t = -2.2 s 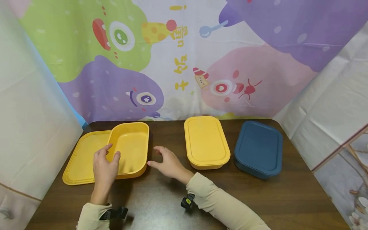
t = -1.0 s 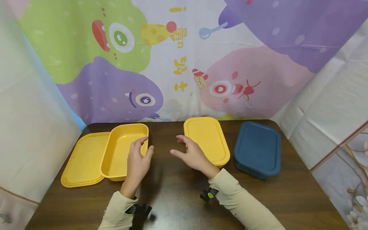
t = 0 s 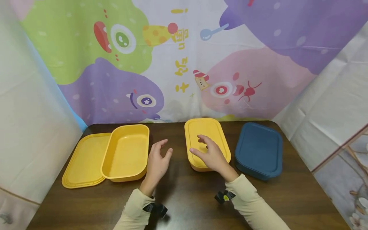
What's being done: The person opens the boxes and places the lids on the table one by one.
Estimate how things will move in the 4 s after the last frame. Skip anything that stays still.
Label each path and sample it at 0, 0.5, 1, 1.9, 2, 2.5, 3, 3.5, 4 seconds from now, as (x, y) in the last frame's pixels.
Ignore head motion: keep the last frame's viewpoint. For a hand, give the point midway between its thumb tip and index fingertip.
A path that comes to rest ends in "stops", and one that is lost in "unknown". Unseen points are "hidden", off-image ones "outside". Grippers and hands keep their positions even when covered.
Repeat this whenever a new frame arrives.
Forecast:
yellow plastic lid: (207, 141) (207, 141) (207, 141) (206, 142) (206, 142) (206, 142) (205, 142) (203, 144) (202, 147)
left hand: (168, 143) (175, 144) (181, 147) (187, 150) (188, 151) (190, 152) (190, 152) (187, 154) (185, 156)
right hand: (192, 141) (202, 138) (212, 138) (216, 142) (216, 142) (215, 143) (214, 144) (213, 146) (211, 149)

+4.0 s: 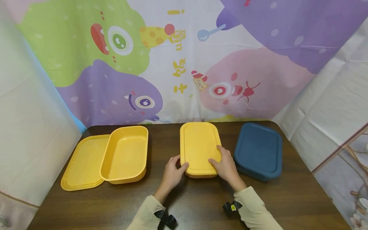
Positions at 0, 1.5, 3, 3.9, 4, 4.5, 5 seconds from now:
yellow plastic box: (202, 176) (201, 177) (201, 178) (202, 177) (202, 177) (210, 178) (211, 177)
left hand: (184, 157) (182, 158) (182, 158) (187, 157) (190, 158) (205, 165) (210, 172)
right hand: (211, 150) (213, 153) (211, 163) stops

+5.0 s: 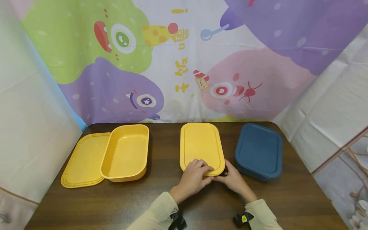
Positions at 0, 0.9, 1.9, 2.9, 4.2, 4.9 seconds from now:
yellow plastic lid: (202, 148) (202, 148) (201, 148) (201, 144) (194, 133) (189, 130)
yellow plastic box: (212, 177) (213, 177) (213, 177) (214, 172) (207, 156) (203, 151)
left hand: (210, 171) (210, 172) (210, 171) (209, 165) (194, 148) (186, 146)

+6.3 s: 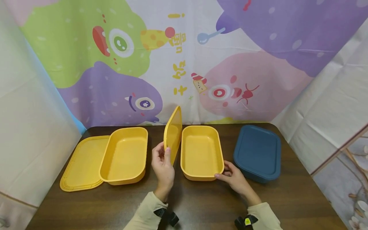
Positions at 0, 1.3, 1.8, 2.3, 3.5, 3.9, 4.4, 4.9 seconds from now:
yellow plastic lid: (173, 135) (174, 142) (173, 142) (173, 142) (169, 147) (168, 148) (167, 150) (168, 153)
left hand: (167, 143) (169, 149) (169, 152) (168, 155) (164, 161) (164, 165) (163, 168) (164, 170)

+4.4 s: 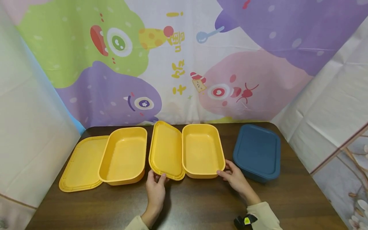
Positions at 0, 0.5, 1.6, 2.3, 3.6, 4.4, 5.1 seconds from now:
left hand: (163, 168) (163, 170) (163, 174) (157, 173) (177, 159) (188, 156) (202, 154)
right hand: (216, 162) (218, 162) (220, 166) (221, 166) (221, 168) (223, 166) (226, 162)

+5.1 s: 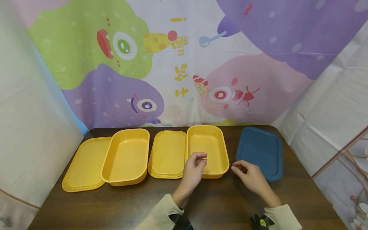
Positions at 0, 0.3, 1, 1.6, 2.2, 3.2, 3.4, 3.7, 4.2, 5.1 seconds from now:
left hand: (204, 155) (211, 154) (222, 157) (233, 160) (240, 166) (239, 168) (238, 167) (236, 166) (236, 164) (236, 163)
right hand: (228, 164) (231, 161) (241, 156) (249, 156) (257, 159) (273, 162) (273, 163) stops

